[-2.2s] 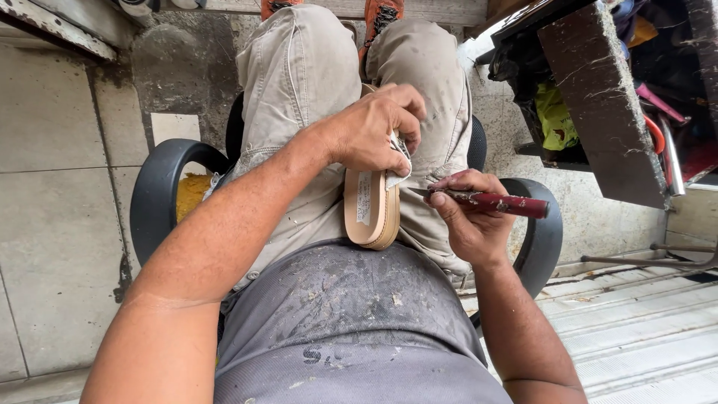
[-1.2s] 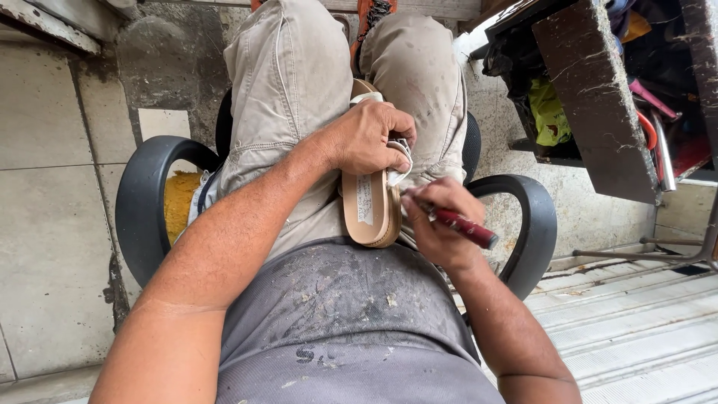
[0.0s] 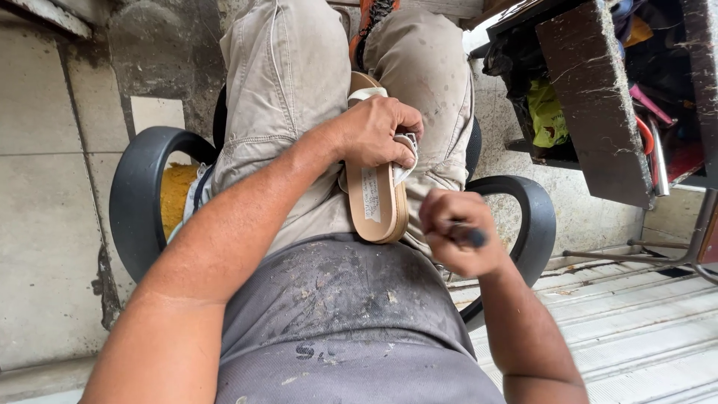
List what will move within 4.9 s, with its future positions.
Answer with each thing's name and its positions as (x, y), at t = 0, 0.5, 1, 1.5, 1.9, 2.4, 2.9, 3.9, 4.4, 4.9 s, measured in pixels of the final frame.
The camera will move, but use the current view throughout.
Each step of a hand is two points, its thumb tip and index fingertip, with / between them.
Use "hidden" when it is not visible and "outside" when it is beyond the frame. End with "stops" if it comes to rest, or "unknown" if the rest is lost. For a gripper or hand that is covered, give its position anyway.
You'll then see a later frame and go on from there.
tan sandal with white straps: (375, 159) (401, 108) (400, 72) (389, 70) (390, 69) (387, 75) (383, 79) (375, 87) stops
knife with dark red handle: (460, 232) (506, 124) (539, 118) (471, 125) (475, 123) (471, 132) (466, 144) (458, 134) stops
left hand: (411, 161)/(418, 148) (411, 142)/(408, 134) (401, 88)/(409, 75) (401, 82)/(405, 71) (399, 93)/(399, 82) (399, 101)/(397, 89) (393, 121)/(394, 124) (383, 127)/(391, 104) (380, 128)/(391, 106) (382, 130)/(393, 110)
right hand: (424, 239)/(444, 241) (491, 127)/(519, 140) (511, 106)/(499, 108) (440, 104)/(454, 97) (448, 99)/(462, 91) (443, 109)/(456, 105) (423, 129)/(433, 123) (409, 119)/(420, 121) (407, 126)/(419, 126) (408, 130)/(418, 128)

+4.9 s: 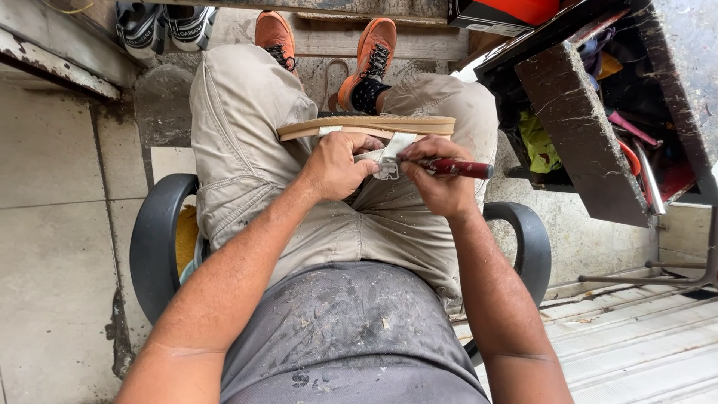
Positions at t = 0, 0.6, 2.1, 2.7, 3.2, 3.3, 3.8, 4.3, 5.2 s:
knife with dark red handle: (444, 166) (442, 164) (449, 158) (447, 154) (423, 167) (423, 168) (431, 168) (467, 170) (445, 175)
left hand: (376, 164)/(384, 146) (375, 166)/(383, 149) (376, 166)/(383, 148) (367, 164)/(368, 163) (359, 161)/(355, 166) (358, 160)/(355, 168) (360, 168)/(353, 170) (359, 169)/(357, 164) (373, 164)/(376, 166)
right hand: (397, 164)/(406, 161) (392, 166)/(402, 165) (401, 156)/(411, 151) (402, 147)/(415, 146) (384, 163)/(391, 156) (382, 161)/(390, 155) (387, 156)/(399, 152) (432, 147)/(447, 148) (395, 178)/(410, 170)

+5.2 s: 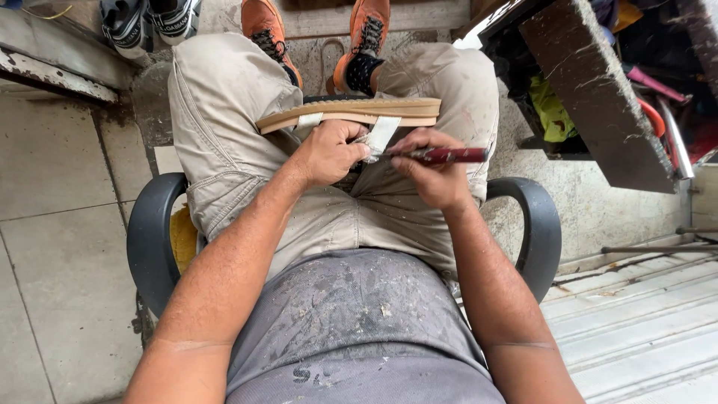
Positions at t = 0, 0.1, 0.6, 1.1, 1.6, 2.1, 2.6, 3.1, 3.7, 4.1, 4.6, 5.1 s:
tan sandal with white straps: (350, 113) (347, 115) (348, 116) (333, 121) (357, 183) (364, 177) (359, 178) stops
knife with dark red handle: (438, 155) (448, 149) (432, 158) (460, 158) (444, 220) (451, 209) (445, 202) (441, 197) (440, 200) (437, 205) stops
left hand: (364, 148)/(368, 150) (364, 152)/(368, 153) (365, 152)/(370, 155) (373, 176)/(378, 165) (343, 175)/(342, 152) (382, 190)/(381, 164) (371, 197)/(378, 186) (370, 196)/(375, 188) (368, 200)/(372, 192) stops
right hand: (385, 162)/(401, 153) (396, 151)/(409, 144) (391, 169)/(396, 163) (412, 145)/(405, 129) (409, 201)/(417, 195) (410, 192)/(435, 180) (394, 200)/(418, 193) (395, 199)/(418, 192) (394, 200)/(416, 194) (393, 205)/(412, 200) stops

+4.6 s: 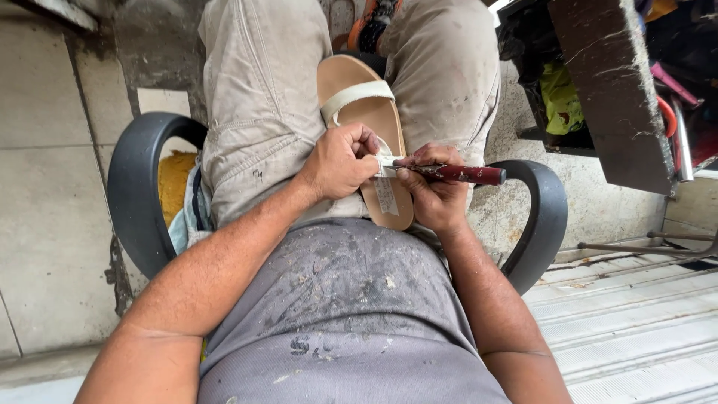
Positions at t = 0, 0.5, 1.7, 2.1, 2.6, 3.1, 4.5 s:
tan sandal with white straps: (368, 141) (366, 142) (368, 142) (367, 142) (371, 140) (373, 138) (385, 115)
knife with dark red handle: (449, 172) (448, 173) (444, 171) (446, 173) (460, 157) (465, 141) (453, 170)
left hand: (372, 162)/(376, 154) (373, 166)/(377, 157) (371, 166)/(377, 158) (369, 165)/(376, 157) (367, 170)/(375, 146) (366, 172)/(379, 131) (359, 139)/(389, 96)
right hand: (403, 169)/(422, 166) (399, 172)/(419, 169) (393, 178)/(412, 171) (398, 172)/(417, 170) (413, 147)/(433, 142) (416, 129)/(436, 122) (387, 174)/(400, 172)

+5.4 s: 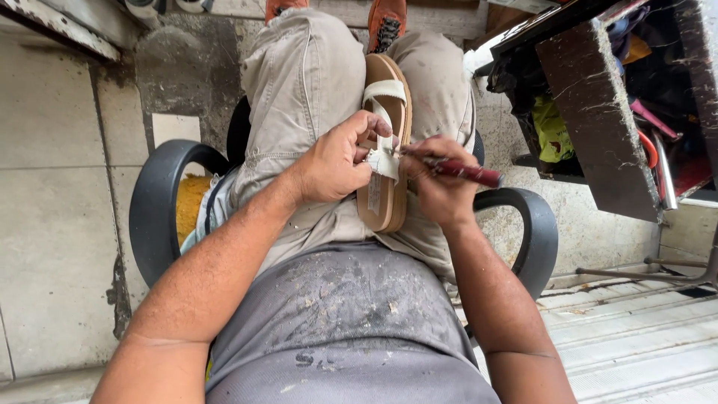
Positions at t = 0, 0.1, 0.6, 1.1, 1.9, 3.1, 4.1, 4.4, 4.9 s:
tan sandal with white straps: (385, 144) (384, 142) (385, 142) (385, 140) (384, 142) (366, 142) (417, 142) (410, 142) (392, 144)
knife with dark red handle: (450, 167) (473, 152) (481, 129) (462, 134) (458, 140) (445, 138) (521, 158) (511, 185) (463, 201)
left hand: (369, 165)/(392, 128) (369, 168)/(388, 120) (383, 142)/(389, 118) (382, 146)/(377, 120) (379, 145)/(372, 119) (374, 155)/(376, 141) (423, 184)/(434, 117) (401, 172)/(421, 132) (372, 179)/(380, 150)
right hand: (402, 159)/(417, 155) (417, 141)/(435, 136) (430, 124)/(447, 119) (423, 147)/(431, 142) (419, 154)/(425, 146) (398, 150)/(422, 152) (457, 150)/(476, 144) (493, 175)/(491, 168) (401, 211)/(420, 201)

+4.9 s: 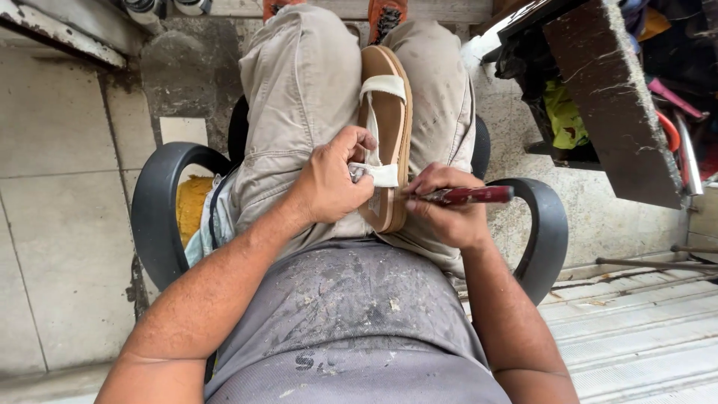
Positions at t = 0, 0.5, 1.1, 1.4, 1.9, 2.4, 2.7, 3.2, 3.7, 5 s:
tan sandal with white straps: (385, 139) (384, 140) (382, 140) (383, 139) (379, 141) (380, 139) (380, 141) (381, 142) (382, 140) (386, 162)
knife with dark red handle: (460, 195) (454, 192) (449, 197) (460, 184) (437, 180) (449, 180) (452, 172) (448, 180) (463, 164) (471, 105)
left hand: (365, 176)/(372, 146) (365, 159)/(365, 136) (371, 153)/(364, 129) (384, 169)/(379, 148) (355, 166)/(367, 153) (362, 163)/(373, 148) (363, 161)/(372, 145) (363, 163)/(374, 144) (361, 166)/(369, 142) (403, 116)/(389, 88)
right hand: (397, 207)/(415, 196) (393, 189)/(407, 180) (393, 184)/(405, 180) (419, 180)/(428, 173) (373, 185)/(398, 176) (382, 184)/(407, 178) (396, 172)/(419, 168) (389, 177)/(413, 171) (407, 163)/(429, 155) (446, 145)/(473, 141)

